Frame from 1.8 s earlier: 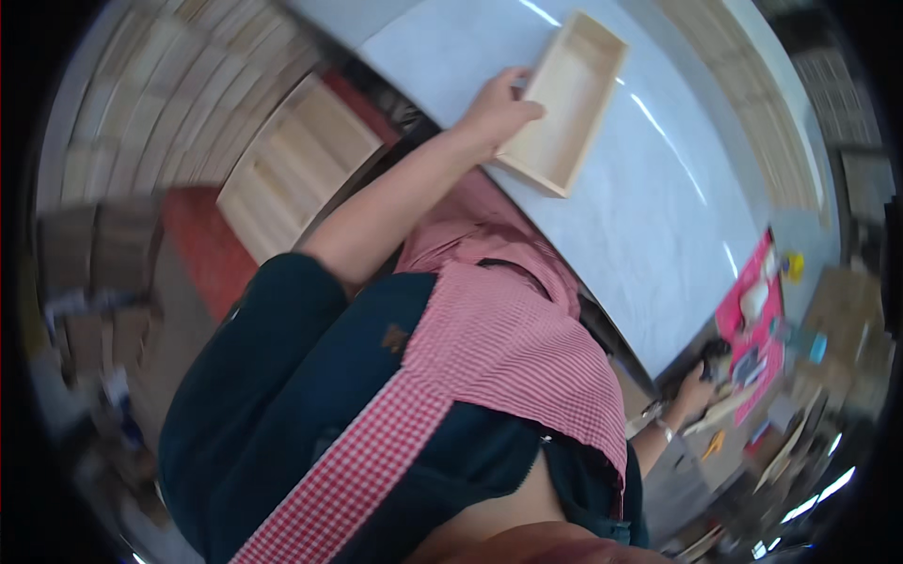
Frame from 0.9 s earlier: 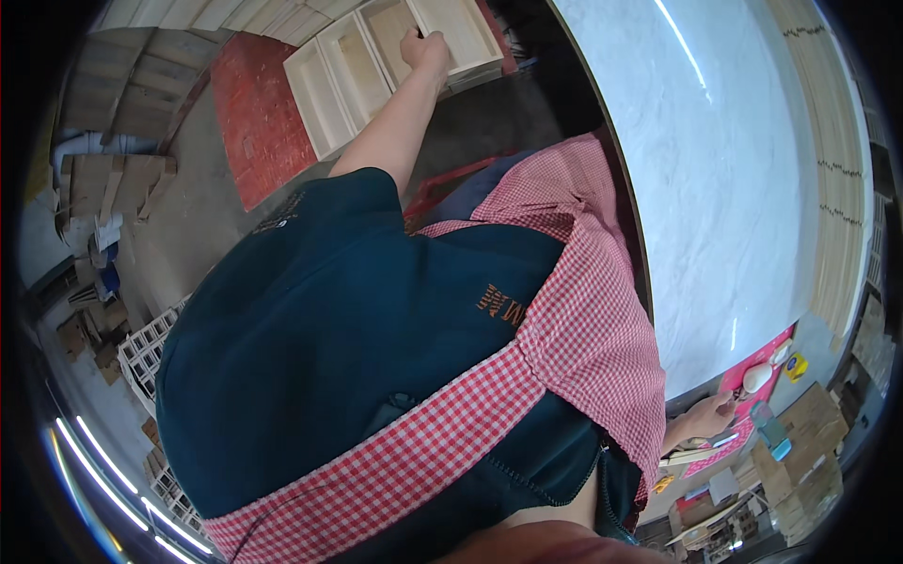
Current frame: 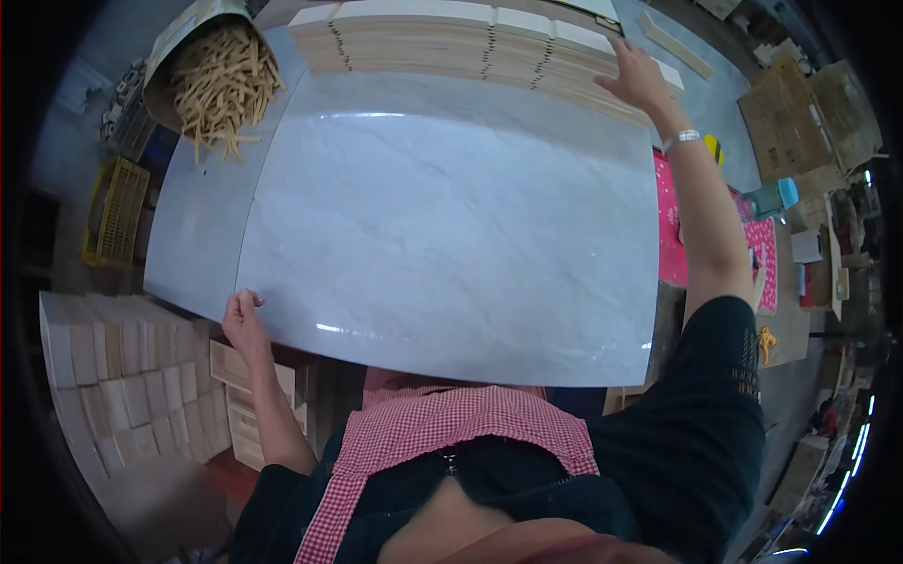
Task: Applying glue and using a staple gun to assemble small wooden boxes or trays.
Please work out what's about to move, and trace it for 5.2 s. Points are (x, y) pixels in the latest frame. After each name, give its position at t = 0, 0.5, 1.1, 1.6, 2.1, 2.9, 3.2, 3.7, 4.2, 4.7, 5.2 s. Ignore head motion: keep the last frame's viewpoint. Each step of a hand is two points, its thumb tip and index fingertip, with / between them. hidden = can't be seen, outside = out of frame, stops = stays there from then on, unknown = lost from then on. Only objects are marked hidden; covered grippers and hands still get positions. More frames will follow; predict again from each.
crumpled pink rag: (708, 250) (708, 250) (708, 250) (708, 250) (708, 250) (623, 197) (677, 180) (709, 241) stops
grooved wooden strip: hidden hidden hidden (428, 298) (410, 294) (426, 313) (426, 316) (433, 311) (452, 259) (489, 215) (486, 269)
left hand: (243, 295)/(256, 302) (330, 188)/(336, 206) (374, 51)/(406, 67) (338, 273)/(346, 273) (336, 265)/(349, 267) (340, 297)/(349, 321) (342, 319)/(346, 333) (356, 301)/(354, 273) (353, 274)/(365, 239) (390, 224)/(399, 186) (377, 274)/(386, 234)
right hand: (605, 73)/(612, 41) (590, 59)/(586, 36) (596, 136)/(613, 104) (546, 310)/(564, 277) (654, 240)/(665, 226) (615, 207)/(610, 195) (685, 187)/(694, 178) (572, 341)/(589, 287) (593, 294)/(600, 267) (620, 261)/(623, 228) (598, 310)/(611, 279)

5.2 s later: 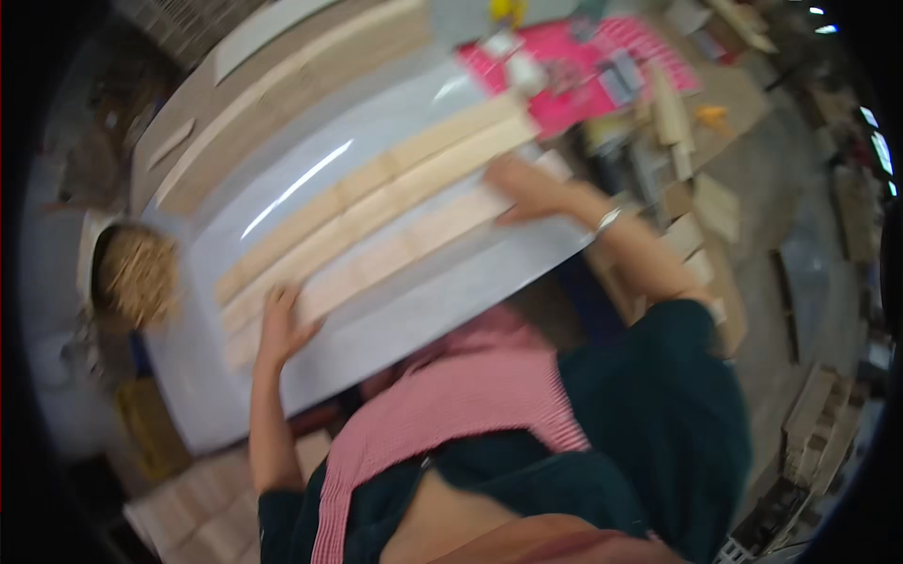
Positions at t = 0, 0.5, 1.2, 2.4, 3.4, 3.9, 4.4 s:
grooved wooden strip: (391, 255) (396, 295) (401, 291) (403, 291) stops
left hand: (312, 322)/(296, 289) (331, 350)/(312, 323) (333, 351)/(318, 332) (271, 350)/(244, 365) (248, 326)/(230, 334) (240, 304)/(224, 313) (239, 304)/(227, 317)
right hand: (499, 213)/(484, 180) (507, 250)/(502, 217) (521, 238)/(526, 215) (560, 190)/(563, 185) (544, 152)/(550, 147) (526, 135)/(535, 130) (529, 135)/(539, 130)

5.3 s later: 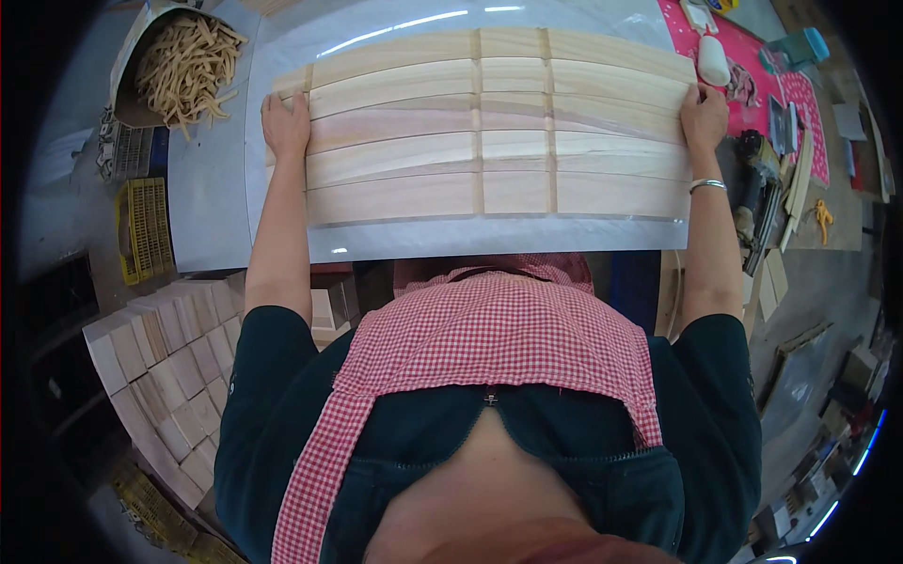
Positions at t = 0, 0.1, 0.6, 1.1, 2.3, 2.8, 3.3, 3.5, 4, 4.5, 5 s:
grooved wooden strip: (508, 192) (508, 192) (508, 192) (508, 192) (508, 192) (508, 192) (508, 192) (508, 192) (508, 192) (518, 188) (514, 173)
grooved wooden strip: (504, 42) (504, 42) (507, 44) (445, 41) (496, 42) (500, 44) (501, 43) (505, 43) (502, 44) (506, 41) (506, 32)
grooved wooden strip: (508, 149) (508, 149) (508, 149) (508, 149) (508, 149) (508, 149) (508, 149) (508, 149) (508, 149) (516, 144) (510, 130)
left hand: (298, 91)/(281, 93) (299, 90)/(282, 93) (305, 93)/(280, 91) (377, 95)/(355, 65) (302, 82)/(276, 85) (300, 87)/(274, 91) (296, 92)/(274, 99) (298, 91)/(275, 98) (484, 196)/(473, 124) (515, 210)/(506, 141) (510, 161)/(483, 93)
right hand: (693, 87)/(698, 89) (694, 88)/(699, 90) (691, 87)/(699, 91) (673, 76)/(681, 76) (698, 94)/(690, 73) (695, 93)/(694, 80) (692, 95)/(695, 89) (694, 94)/(699, 88) (673, 78)/(679, 66) (576, 48)/(581, 39) (651, 69)/(662, 59)

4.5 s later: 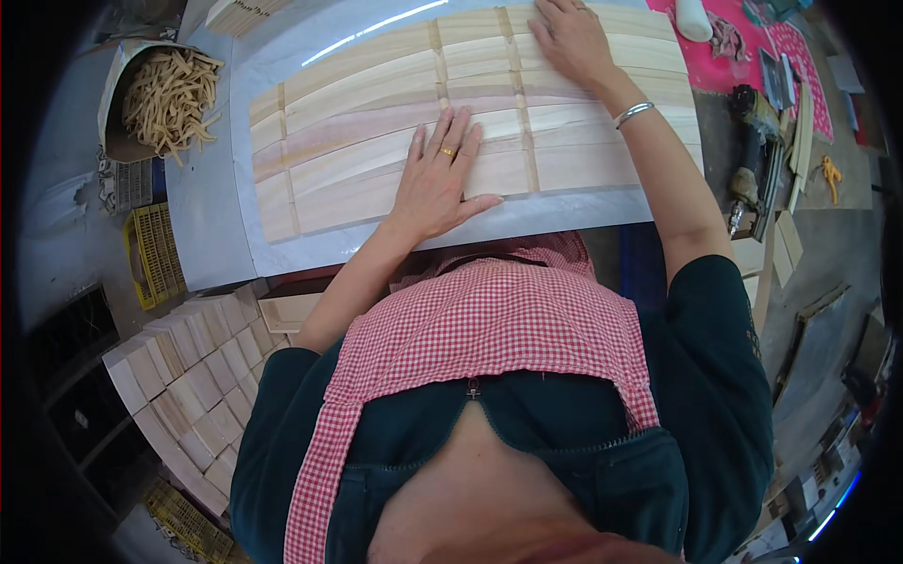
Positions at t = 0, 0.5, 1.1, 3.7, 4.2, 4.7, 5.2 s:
pneumatic staple gun: (755, 141) (755, 141) (755, 141) (759, 147) (775, 139) (777, 154) (777, 154)
white glue bottle with red nozzle: (693, 17) (693, 17) (693, 17) (693, 17) (693, 17) (696, 18) (750, 82)
left hand: (497, 197)/(479, 128) (486, 147)/(447, 83) (464, 122)/(446, 70) (475, 178)/(458, 118) (470, 177)/(460, 129) (418, 133)/(428, 136) (489, 23)/outside
right hand: (539, 22)/(544, 12) (625, 32)/(635, 21) (674, 72)/(682, 66) (734, 153)/(755, 142) (757, 134)/(780, 130) (679, 13)/(701, 22) (752, 83)/(755, 93)

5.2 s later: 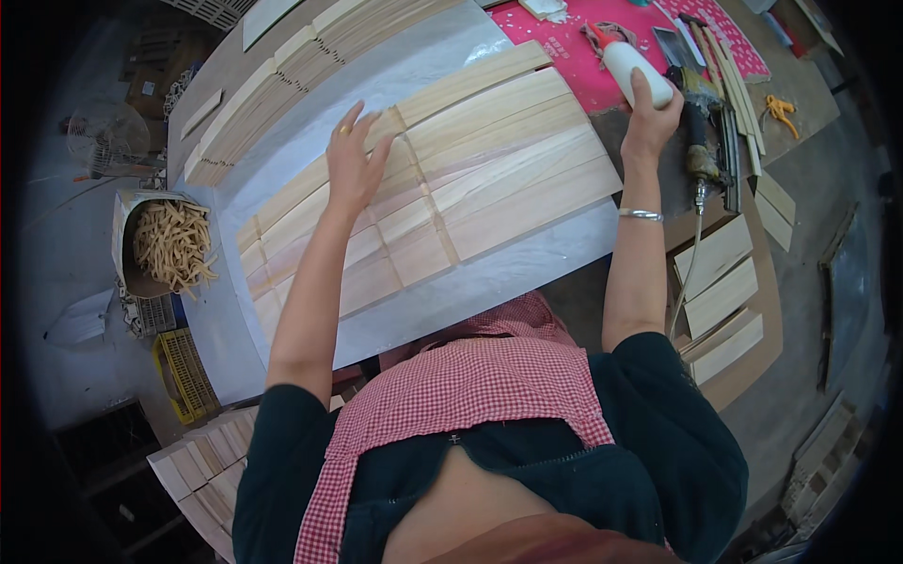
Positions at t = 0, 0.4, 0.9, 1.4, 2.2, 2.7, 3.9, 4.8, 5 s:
white glue bottle with red nozzle: (635, 73) (633, 98) (627, 99) (605, 62) (615, 70) (647, 109) (627, 146) (455, 120) (474, 154)
left hand: (389, 138)/(380, 115) (392, 135)/(395, 115) (386, 139)/(392, 121) (444, 162)/(426, 122) unknown
right hand: (639, 73)/(655, 79) (645, 96)/(653, 100) (638, 94)/(644, 100) (609, 51)/(625, 66) (622, 59)/(636, 70) (651, 97)/(662, 103) (643, 132)/(645, 131) (453, 109)/(487, 103) (473, 136)/(504, 128)

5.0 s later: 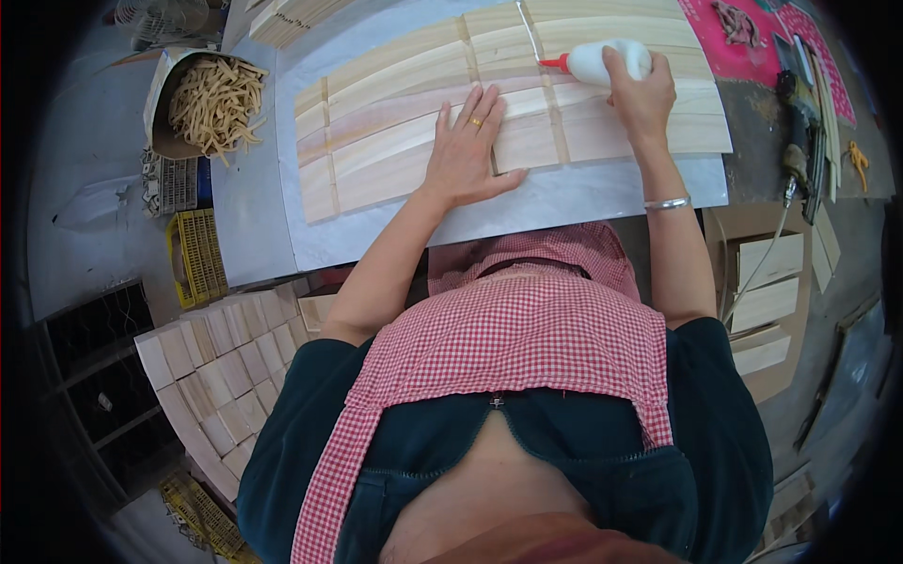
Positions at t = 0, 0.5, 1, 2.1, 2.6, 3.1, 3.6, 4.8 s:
white glue bottle with red nozzle: (607, 62) (638, 164) (547, 29) (566, 157) (483, 86) (359, 57) (365, 89) (430, 112)
left hand: (520, 172)/(502, 101) (517, 163)/(503, 96) (476, 184)/(456, 113) (460, 177)/(439, 119) (374, 131)/(357, 98) (324, 121)/(321, 103) (320, 129)/(315, 109) (323, 154)/(321, 134)
right hand: (610, 44)/(634, 52) (644, 154)/(662, 153) (547, 17)/(572, 23) (566, 146)/(590, 138) (482, 72)/(504, 73) (345, 55)/(380, 41) (352, 84)/(384, 66) (439, 99)/(459, 80)

